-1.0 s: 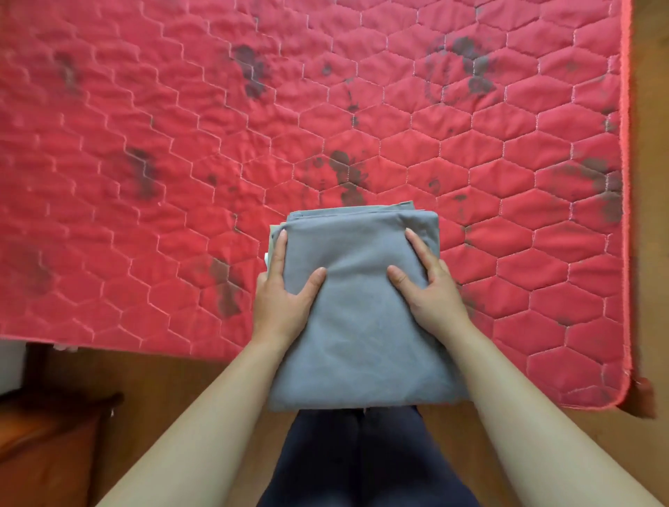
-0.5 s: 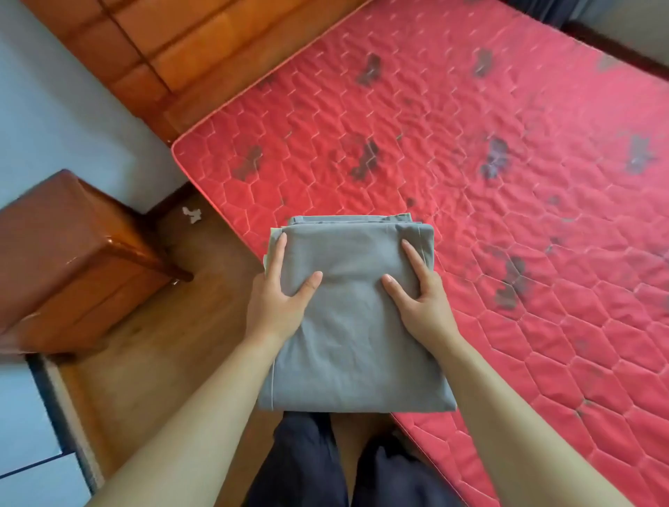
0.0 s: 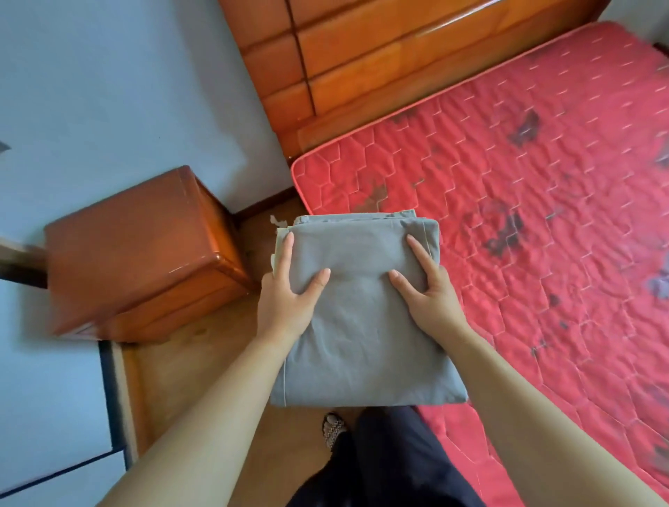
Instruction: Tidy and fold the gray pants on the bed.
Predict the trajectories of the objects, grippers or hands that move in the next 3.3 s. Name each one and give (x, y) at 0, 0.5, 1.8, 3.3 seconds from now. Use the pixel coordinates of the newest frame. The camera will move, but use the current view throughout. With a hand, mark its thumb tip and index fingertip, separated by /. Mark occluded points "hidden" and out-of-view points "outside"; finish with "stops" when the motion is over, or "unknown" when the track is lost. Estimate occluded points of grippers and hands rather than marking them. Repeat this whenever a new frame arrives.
folded gray pants: (363, 308) (349, 180) (337, 152) (338, 156)
left hand: (328, 269)/(290, 230) (322, 160)/(293, 143) (321, 145)/(303, 136) (319, 148)/(299, 141)
right hand: (386, 273)/(405, 237) (362, 155)/(370, 134) (345, 135)/(349, 121) (344, 136)/(346, 123)

